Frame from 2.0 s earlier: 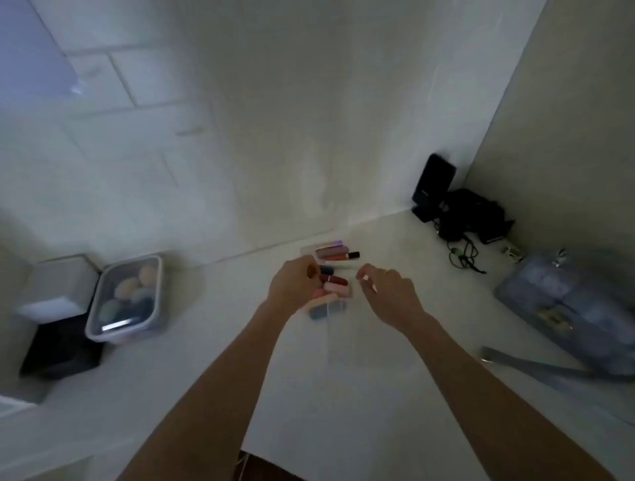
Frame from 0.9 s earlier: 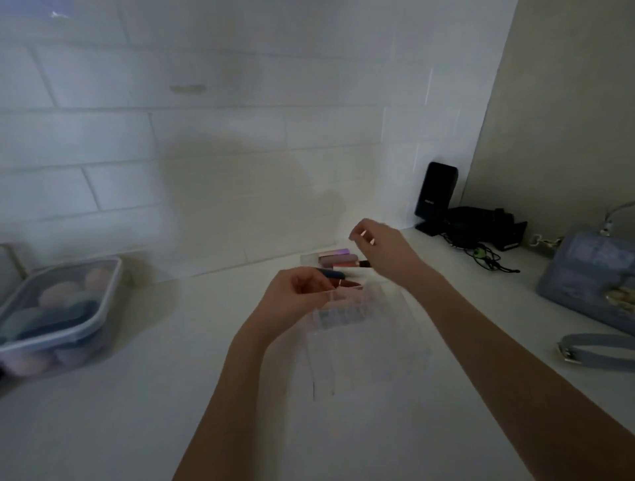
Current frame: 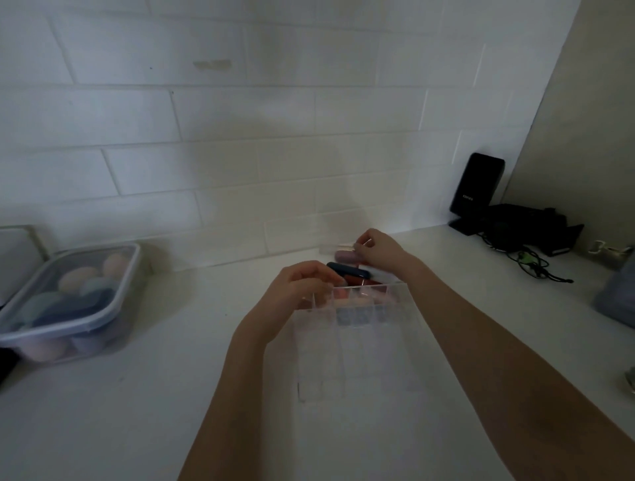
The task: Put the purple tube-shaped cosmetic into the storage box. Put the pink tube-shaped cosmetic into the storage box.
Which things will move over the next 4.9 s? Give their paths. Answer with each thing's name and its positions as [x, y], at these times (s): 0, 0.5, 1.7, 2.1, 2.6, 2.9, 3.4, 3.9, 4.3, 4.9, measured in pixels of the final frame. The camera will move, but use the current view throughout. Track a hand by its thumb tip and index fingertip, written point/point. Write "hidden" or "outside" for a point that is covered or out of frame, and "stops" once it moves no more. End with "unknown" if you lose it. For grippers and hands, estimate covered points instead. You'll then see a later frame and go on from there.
metallic purple tube: [342, 248] [358, 230] [327, 245] [301, 284] stops
mauve pink rounded tube: [348, 257] [348, 257] [348, 257] [348, 257] [348, 257] [348, 257] [341, 264] [329, 244] [333, 232] [333, 233]
left hand: [330, 292]/[342, 285] [303, 248]/[305, 233] [290, 277]/[309, 255] [286, 276]/[298, 263] [322, 284]/[313, 254] unknown
right hand: [351, 246]/[358, 246] [367, 220]/[370, 195] [331, 223]/[335, 209] [289, 283]/[302, 261] [377, 256]/[368, 250] [373, 261]/[368, 255] [369, 269]/[357, 266] [360, 246]/[354, 235] [349, 232]/[350, 218] [349, 221]/[344, 203]

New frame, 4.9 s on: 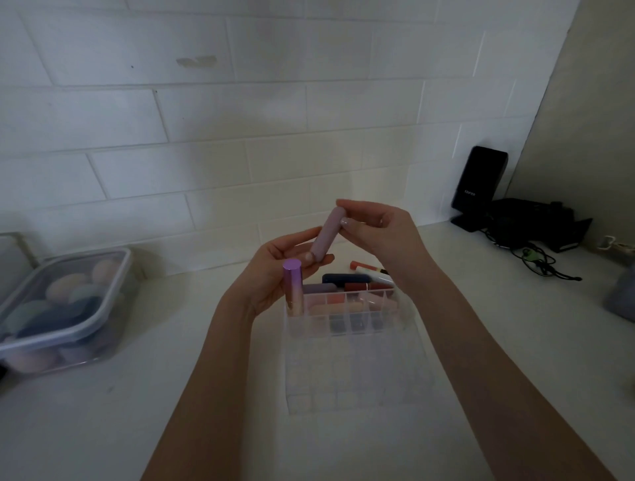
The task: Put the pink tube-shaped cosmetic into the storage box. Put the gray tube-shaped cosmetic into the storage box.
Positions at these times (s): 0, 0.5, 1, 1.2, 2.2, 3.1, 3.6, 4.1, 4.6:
mauve pink rounded tube: [327, 234] [327, 233] [322, 295] [312, 313] [315, 321] stops
gray-lilac rounded tube: [319, 289] [319, 289] hidden hidden [316, 236] [324, 271] [332, 310] [341, 321] [341, 321]
left hand: [315, 259]/[325, 232] [321, 265]/[323, 247] [294, 275]/[301, 264] [304, 292]/[303, 302] [298, 264]/[305, 235] [303, 268]/[316, 246] [307, 285]/[327, 264] [305, 300]/[308, 308] [309, 303]/[314, 301]
right hand: [343, 222]/[337, 203] [324, 229]/[328, 213] [315, 310]/[314, 283] [312, 313]/[305, 288] [339, 218]/[333, 211] [338, 252]/[318, 228] [342, 289]/[324, 276] [376, 296]/[368, 298] [381, 307]/[375, 303]

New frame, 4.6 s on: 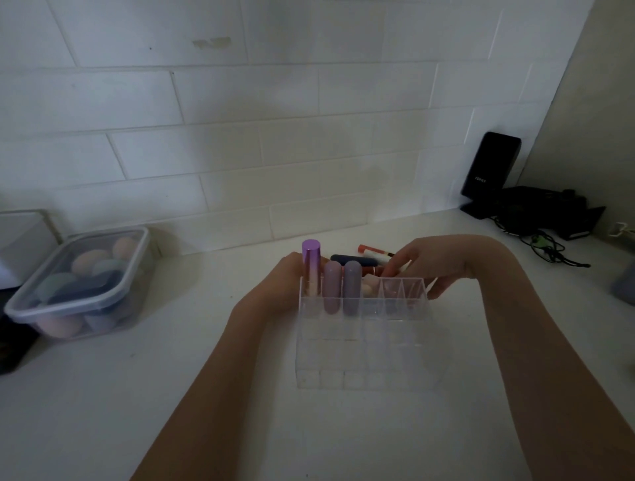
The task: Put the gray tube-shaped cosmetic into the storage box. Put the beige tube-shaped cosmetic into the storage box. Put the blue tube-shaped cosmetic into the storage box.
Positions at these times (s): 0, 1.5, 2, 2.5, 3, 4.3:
clear acrylic storage box: [369, 334] [369, 334] [369, 334] [359, 347] [335, 350] [333, 349]
beige rounded tube: [368, 286] [380, 234] [376, 288] [346, 300] stops
left hand: [317, 284]/[322, 282] [317, 252]/[327, 234] [328, 262]/[350, 259] [299, 287]/[324, 277] [288, 289]/[308, 277] [297, 224]/[312, 218]
right hand: [388, 287]/[382, 284] [390, 215]/[379, 208] [373, 277]/[364, 268] [377, 286]/[365, 279] [359, 301]/[361, 296] [341, 215]/[361, 202]

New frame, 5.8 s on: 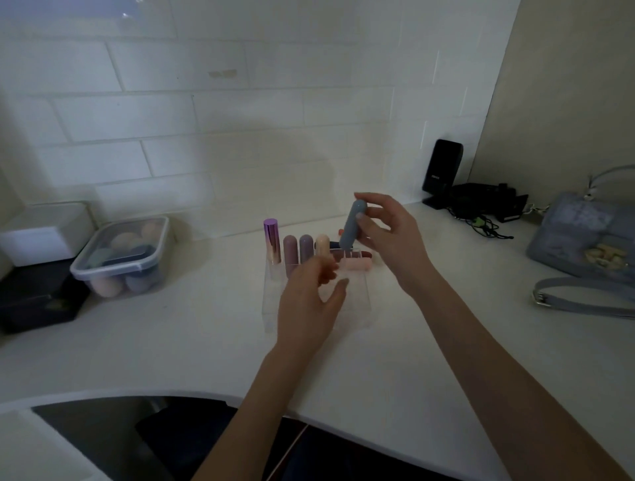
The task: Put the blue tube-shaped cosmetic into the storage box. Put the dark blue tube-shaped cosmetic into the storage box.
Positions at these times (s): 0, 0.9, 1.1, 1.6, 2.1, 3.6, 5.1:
clear acrylic storage box: [316, 290] [295, 286] [291, 286] [280, 283] [279, 281] [265, 287] [265, 287]
gray-blue rounded tube: [352, 224] [280, 243] stops
dark blue rounded tube: [337, 246] [337, 246] [337, 246] [331, 246] [324, 250] [287, 233] [293, 239]
left hand: [346, 278]/[339, 269] [355, 300]/[338, 283] [347, 298]/[331, 280] [336, 290]/[321, 278] [335, 288]/[320, 277] [286, 264]/[281, 250] [359, 290]/[378, 255]
right hand: [359, 215]/[356, 198] [411, 239]/[398, 224] [388, 255]/[374, 234] [342, 246]/[330, 237] [329, 249]/[323, 238] [288, 216]/[276, 206] [386, 227]/[373, 224]

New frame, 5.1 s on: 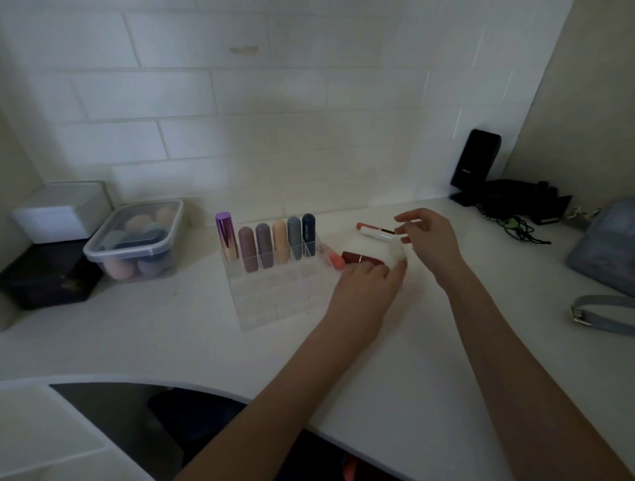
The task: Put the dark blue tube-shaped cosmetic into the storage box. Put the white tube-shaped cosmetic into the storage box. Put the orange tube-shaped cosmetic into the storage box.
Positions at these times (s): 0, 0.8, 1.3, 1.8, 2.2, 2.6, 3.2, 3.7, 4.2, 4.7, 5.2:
slim white tube: [379, 235] [376, 233] [366, 224] [324, 241] [259, 241] [225, 267] stops
orange tube with black cap: [375, 229] [375, 229] [375, 229] [375, 229] [375, 229] [375, 229] [375, 229] [375, 229] [375, 229] [373, 230] [351, 216]
dark red lipstick with gold band: [362, 260] [362, 260] [362, 260] [362, 260] [362, 260] [362, 260] [362, 260] [362, 260] [343, 260] [340, 265] [340, 265]
left hand: [375, 291]/[399, 255] [350, 298]/[359, 293] [342, 262]/[347, 234] [322, 278]/[316, 259] [224, 292]/[229, 255] [228, 282]/[216, 269] [307, 289]/[314, 273] [305, 291]/[307, 287] [304, 291]/[306, 286] [305, 287]/[307, 285] [305, 281]/[303, 261]
right hand: [410, 225]/[396, 220] [384, 238]/[385, 230] [367, 230]/[365, 222] [335, 225]/[331, 214] [277, 218]/[285, 215] [246, 245]/[234, 242] [381, 252]/[378, 242] [368, 248]/[362, 244] [337, 263]/[349, 251] [384, 237]/[381, 227] [374, 206]/[368, 206]

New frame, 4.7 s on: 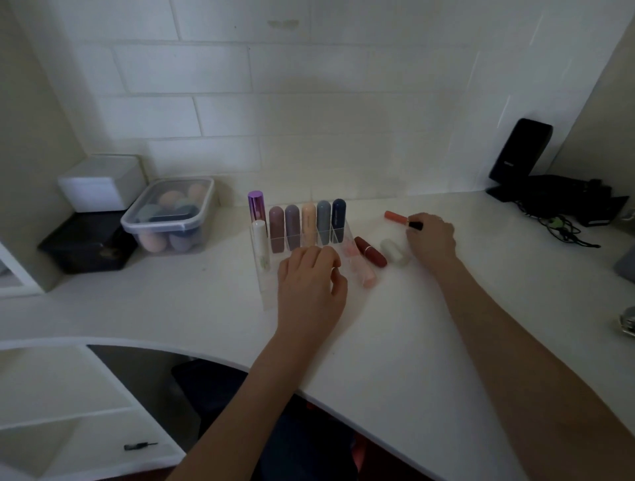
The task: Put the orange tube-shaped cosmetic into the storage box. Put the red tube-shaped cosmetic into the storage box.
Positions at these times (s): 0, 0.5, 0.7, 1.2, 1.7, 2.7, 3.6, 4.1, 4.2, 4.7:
orange tube with black cap: [403, 220] [383, 204] [361, 222] [333, 242] [289, 223] [276, 238] stops
left hand: [333, 273]/[334, 271] [333, 267]/[332, 246] [335, 256]/[317, 220] [329, 263]/[324, 242] [265, 259]/[254, 256] [308, 265]/[306, 257] [306, 272]/[305, 265] stops
right hand: [414, 229]/[411, 218] [408, 195]/[402, 195] [381, 194]/[368, 201] [350, 205]/[338, 211] [303, 191]/[305, 196] [374, 241]/[371, 229] [349, 238]/[340, 236] [354, 256]/[376, 268] [355, 262]/[376, 271] [362, 237]/[368, 229]

